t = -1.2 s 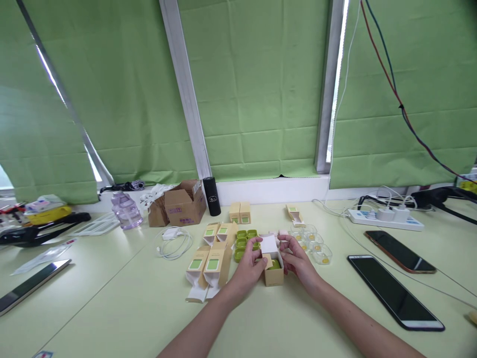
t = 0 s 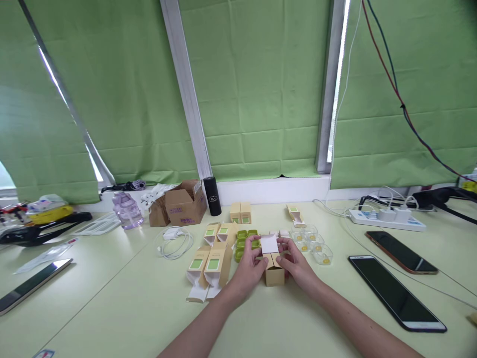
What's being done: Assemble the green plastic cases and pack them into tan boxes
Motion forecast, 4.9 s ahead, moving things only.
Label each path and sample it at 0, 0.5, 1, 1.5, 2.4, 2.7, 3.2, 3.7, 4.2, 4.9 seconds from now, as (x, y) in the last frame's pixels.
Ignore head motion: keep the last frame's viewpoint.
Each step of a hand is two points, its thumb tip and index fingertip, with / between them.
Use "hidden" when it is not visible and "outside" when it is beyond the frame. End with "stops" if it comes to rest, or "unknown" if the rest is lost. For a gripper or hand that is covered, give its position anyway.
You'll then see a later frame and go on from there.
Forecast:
left hand: (274, 257)/(262, 240) (274, 258)/(267, 246) (275, 258)/(269, 255) (272, 259)/(269, 253) (270, 257)/(270, 250) (271, 258)/(270, 250) (271, 260)/(271, 251) (270, 263)/(271, 251) (270, 266)/(271, 250) (269, 266)/(271, 250)
right hand: (275, 257)/(276, 243) (275, 257)/(276, 244) (279, 253)/(277, 243) (278, 255)/(277, 252) (278, 263)/(279, 263) (279, 265)/(280, 265) (279, 262)/(280, 264) (280, 259)/(277, 252) (280, 262)/(276, 251) (287, 272)/(275, 246)

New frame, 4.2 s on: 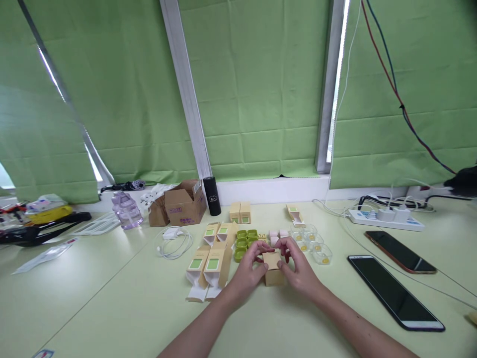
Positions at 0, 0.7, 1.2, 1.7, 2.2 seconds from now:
left hand: (269, 266)/(271, 250) (268, 266)/(271, 250) (265, 254)/(266, 247) (259, 253)/(261, 247) (258, 251)/(259, 248)
right hand: (280, 262)/(275, 251) (287, 272)/(275, 246) (284, 259)/(278, 242) (283, 265)/(274, 243) (283, 256)/(278, 243)

